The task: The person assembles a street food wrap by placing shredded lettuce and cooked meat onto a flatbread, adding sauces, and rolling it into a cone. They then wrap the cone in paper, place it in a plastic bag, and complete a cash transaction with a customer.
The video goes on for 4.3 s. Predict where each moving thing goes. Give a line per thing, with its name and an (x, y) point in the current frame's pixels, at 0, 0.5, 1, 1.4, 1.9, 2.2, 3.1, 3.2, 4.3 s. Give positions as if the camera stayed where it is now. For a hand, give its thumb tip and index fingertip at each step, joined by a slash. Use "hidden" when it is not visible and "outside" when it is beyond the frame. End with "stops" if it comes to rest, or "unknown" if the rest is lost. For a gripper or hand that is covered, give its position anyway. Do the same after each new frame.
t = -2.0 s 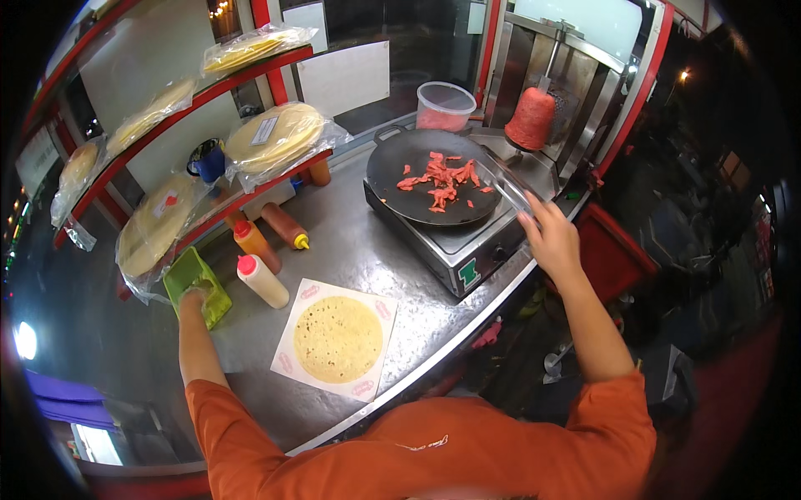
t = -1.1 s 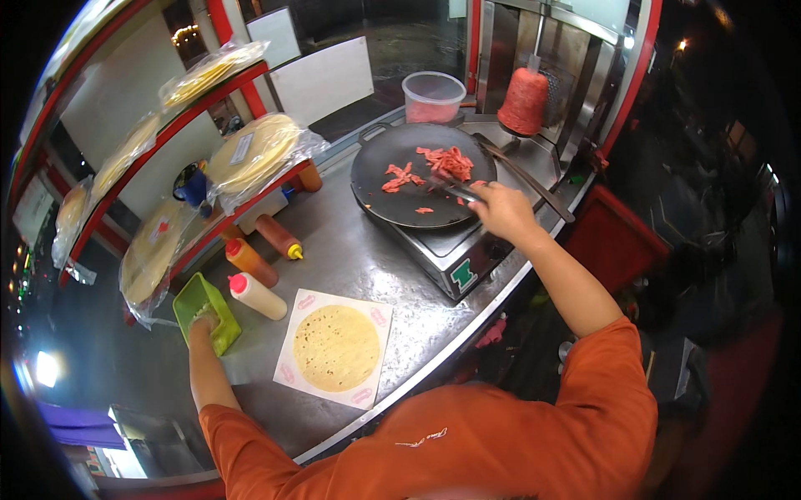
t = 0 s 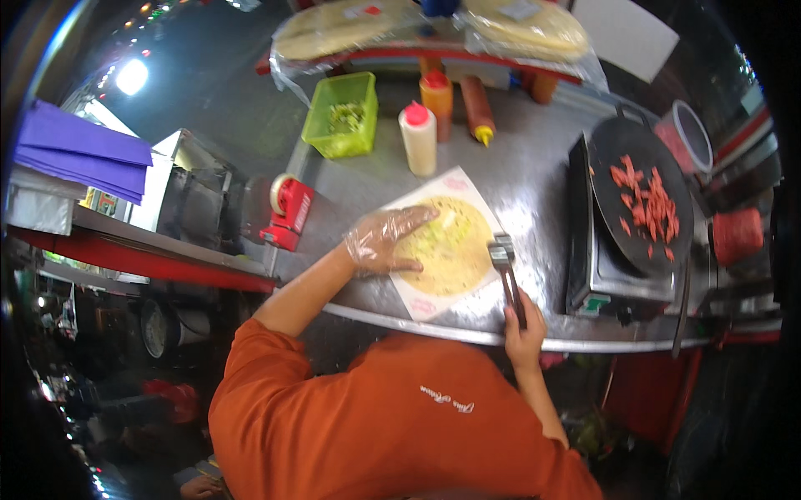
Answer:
metal tongs: (507, 275) (519, 272) (511, 269) (508, 260) (449, 232) (501, 262) (501, 274) (498, 288) (682, 265)
shredded lettuce: (441, 232) (442, 235) (442, 235) (457, 237) (437, 245) (442, 247) (446, 242) stops
left hand: (423, 274)/(436, 211) (371, 120)/(373, 104) (352, 104)/(348, 94) (468, 242)/(464, 215) (424, 260)/(423, 204) (418, 253)/(414, 233) (421, 282)/(412, 246) (433, 287)/(430, 259) (494, 373)/(498, 357)
right hand: (509, 309)/(521, 290) (514, 305)/(528, 290) (507, 303)/(523, 287) (506, 293)/(511, 282) (476, 259)/(479, 240) (514, 291)/(520, 269) (505, 299)/(519, 282) (500, 305)/(510, 285) (692, 282)/(696, 271)

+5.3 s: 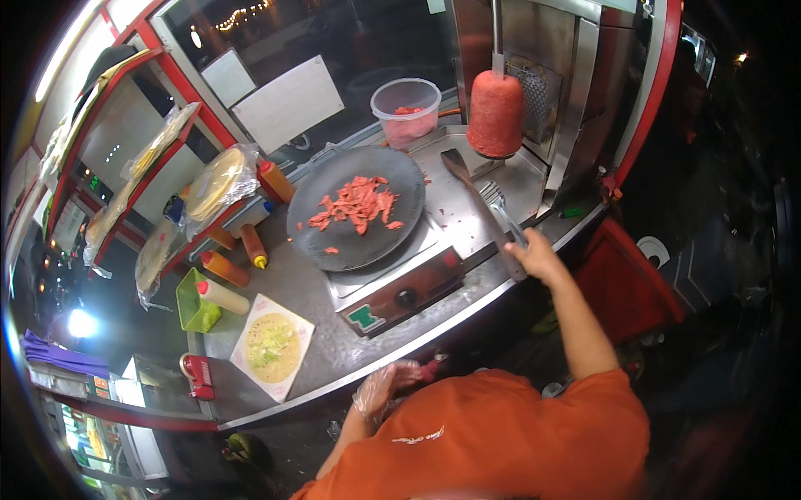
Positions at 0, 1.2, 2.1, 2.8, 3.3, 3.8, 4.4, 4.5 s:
metal tongs: (503, 214) (383, 236) (376, 236) (403, 233) (416, 195) (425, 159) (436, 165) (428, 157)
long dark spatula: (481, 210) (344, 265) (338, 262) (338, 265) (381, 230) (423, 208) (434, 215) (446, 207)
red sliced meat pieces: (357, 204) (363, 200) (364, 202) (427, 159) (420, 163) (419, 170) stops
left hand: (389, 362)/(416, 368) (358, 344)/(347, 323) (338, 317)/(331, 297) (370, 326)/(344, 310) (410, 291)/(391, 274) (443, 243)/(417, 230) (463, 269)/(430, 254) (472, 257)/(441, 243)
right hand: (506, 246)/(520, 239) (410, 258)/(404, 229) (402, 255)/(399, 233) (432, 247)/(426, 227) (439, 208)/(435, 189) (440, 177)/(440, 163) stops

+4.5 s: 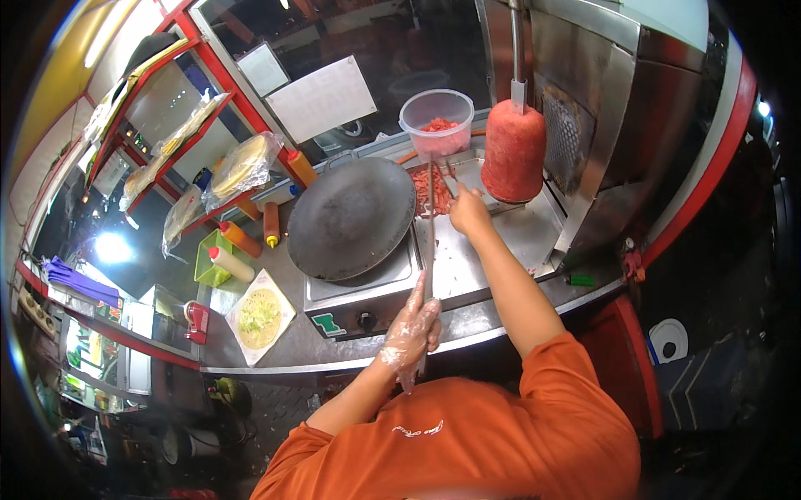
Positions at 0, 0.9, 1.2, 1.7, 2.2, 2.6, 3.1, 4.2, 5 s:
metal tongs: (447, 179) (451, 175) (430, 191) (434, 178) (432, 143) (271, 318) (293, 327) (442, 194) (324, 198)
long dark spatula: (431, 244) (478, 248) stops
red sliced meat pieces: (431, 190) (433, 190) (429, 194) (428, 167) (410, 139) (250, 318) (271, 331) (260, 333) (260, 333)
left hand: (437, 303)/(421, 276) (453, 377)/(468, 348) (380, 397)/(385, 376) (372, 392)/(378, 374) (262, 371)/(258, 362) (285, 339)/(251, 316) (283, 336)/(277, 320) (244, 333)/(236, 332) (254, 338)/(237, 324)
right hand: (455, 203)/(461, 185) (452, 190)/(458, 188) (439, 209)/(436, 198) (447, 198)/(449, 191) (454, 164)/(452, 149) (295, 327)/(282, 319) (313, 339)/(301, 325) (449, 214)/(450, 207) (346, 219)/(337, 204)

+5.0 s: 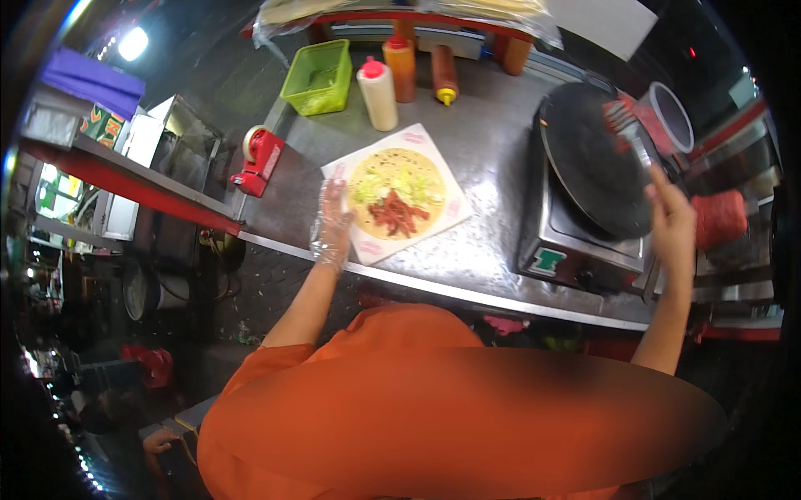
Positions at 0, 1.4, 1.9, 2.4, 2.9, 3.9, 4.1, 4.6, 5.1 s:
metal tongs: (633, 140) (436, 225) (436, 220) (426, 239) (665, 237) (657, 189) (681, 181) (398, 209) (435, 228)
left hand: (357, 213)/(329, 181) (374, 219)/(372, 209) (355, 225)/(351, 213) (369, 204)/(367, 190) (361, 218)/(355, 213) (345, 213)/(335, 220) (352, 219)/(346, 219) (368, 225)/(365, 218) (359, 247)/(366, 231)
right hand: (652, 187)/(647, 162) (457, 261)/(463, 236) (454, 260)/(463, 236) (446, 279)/(456, 252) (634, 281)/(646, 261) (652, 197)/(647, 191) (683, 202)/(685, 188) (439, 244)/(438, 219) (451, 271)/(465, 250)

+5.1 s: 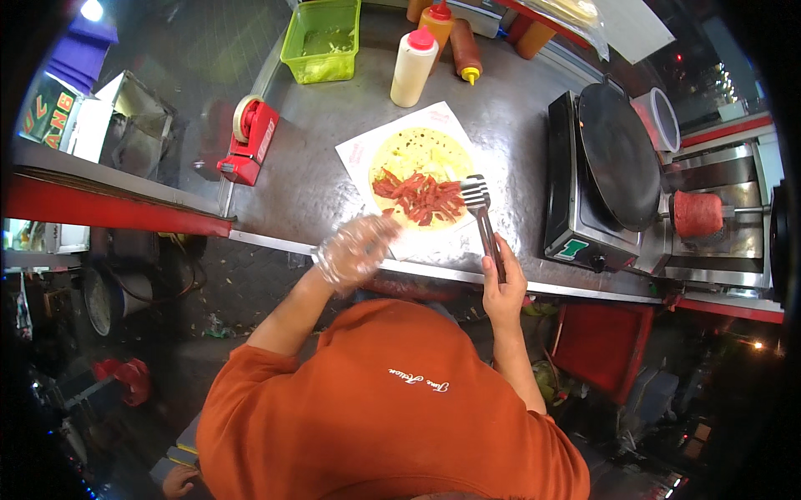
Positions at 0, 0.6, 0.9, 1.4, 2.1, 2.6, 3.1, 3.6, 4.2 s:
metal tongs: (482, 221) (642, 218) (644, 189) (637, 171) (466, 209) (521, 212) (640, 231) (653, 234) (653, 234)
white sauce squeeze bottle with pink cap: (413, 67) (413, 67) (413, 67) (413, 67) (413, 67) (413, 67) (413, 67) (463, 129) (506, 99)
red sliced meat pieces: (419, 197) (429, 191) (440, 194) (418, 193) (418, 193) (430, 195) (423, 197) stops
left hand: (392, 241)/(401, 224) (405, 205)/(401, 183) (439, 197)/(431, 181) (400, 202)/(386, 184) (426, 259)/(430, 245) (421, 218)/(423, 205) (377, 164)/(341, 139) (464, 155)/(480, 96) (365, 285)/(367, 286)
right hand: (484, 259)/(496, 238) (627, 259)/(634, 241) (637, 202)/(633, 197) (633, 188)/(631, 180) (488, 245)/(485, 233) (534, 257)/(539, 238) (641, 230)/(649, 228) (527, 185)/(478, 166) (545, 79)/(495, 48)

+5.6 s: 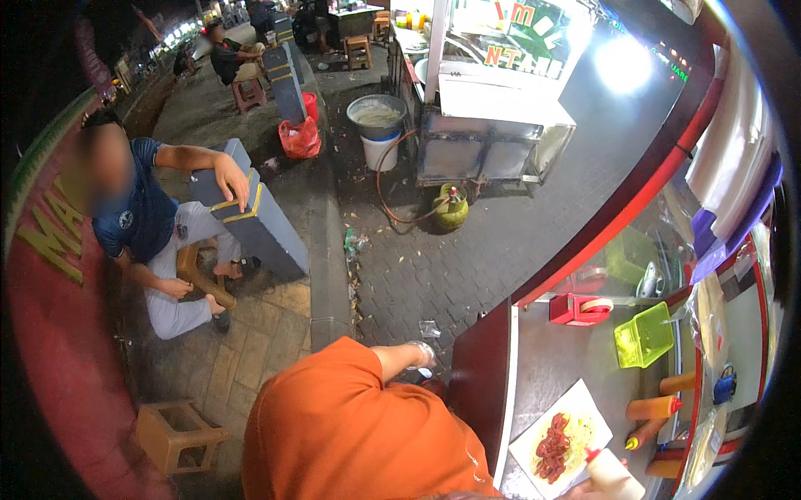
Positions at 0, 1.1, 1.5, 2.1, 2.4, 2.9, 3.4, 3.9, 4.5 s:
white sauce squeeze bottle with pink cap: (613, 475) (606, 495) outside (597, 474) (600, 459) (607, 437) (618, 475) outside (595, 383)
left hand: (431, 366)/(428, 364) (400, 354)/(395, 350) (436, 349)/(432, 345) (415, 342)/(412, 334) (421, 342)/(417, 337) (424, 347)/(421, 342) (423, 371)/(430, 365) (501, 423)/(504, 423) (607, 388)/(616, 372)
right hand: (619, 478)/(619, 469) (608, 488)/(616, 491) (613, 498)/outside (619, 468)/(622, 474) (623, 454)/(623, 460) (620, 425)/(625, 433) (631, 467)/(631, 473) (606, 493)/(605, 498) (579, 438)/(606, 432)

